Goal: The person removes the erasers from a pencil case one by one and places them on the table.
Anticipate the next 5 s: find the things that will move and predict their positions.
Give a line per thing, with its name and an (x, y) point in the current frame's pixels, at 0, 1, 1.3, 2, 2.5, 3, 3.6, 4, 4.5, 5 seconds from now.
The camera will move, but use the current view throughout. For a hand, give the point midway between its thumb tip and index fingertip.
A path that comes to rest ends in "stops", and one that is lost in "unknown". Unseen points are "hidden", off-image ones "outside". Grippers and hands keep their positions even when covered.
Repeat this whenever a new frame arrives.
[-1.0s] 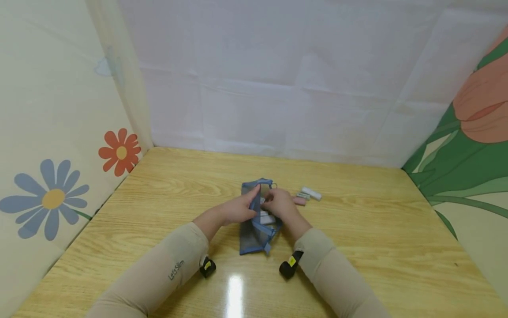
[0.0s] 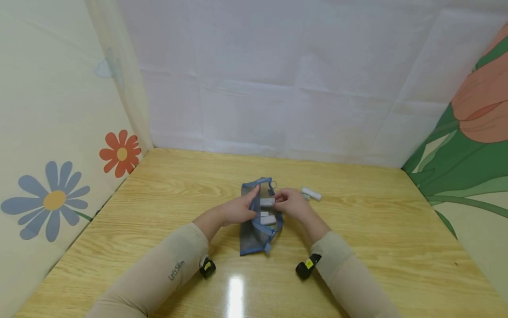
pale grey eraser: (268, 202) (301, 191) (309, 192) (317, 199) (318, 202) (317, 202) (316, 202) (316, 202) hidden hidden
right hand: (264, 203) (299, 193) (307, 195) (315, 202) (315, 203) (315, 203) (315, 203) (315, 198) (298, 197) (277, 204)

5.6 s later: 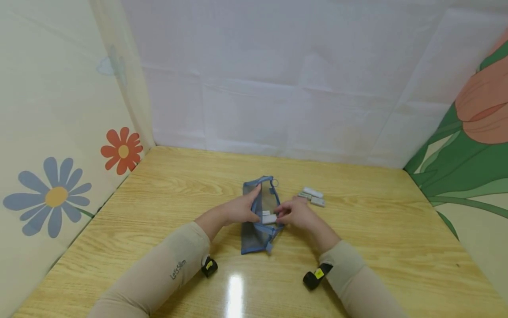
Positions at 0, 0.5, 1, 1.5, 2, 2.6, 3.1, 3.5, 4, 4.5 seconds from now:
long white eraser: (270, 218) (269, 219) (271, 219) (278, 211) (295, 200) (309, 197) (317, 203) stops
right hand: (267, 217) (266, 219) (268, 217) (280, 210) (296, 200) (310, 199) (318, 204) stops

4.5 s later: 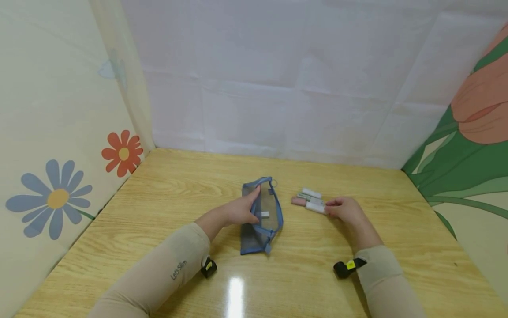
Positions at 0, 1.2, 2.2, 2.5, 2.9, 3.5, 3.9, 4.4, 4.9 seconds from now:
small white eraser: (265, 214) (265, 214) (265, 214) (265, 214) (265, 215) (266, 216) (271, 213) (291, 199) (298, 202)
right hand: (317, 207) (285, 202) (263, 213) (261, 215) (260, 216) (261, 217) (269, 213) (289, 201) (297, 205)

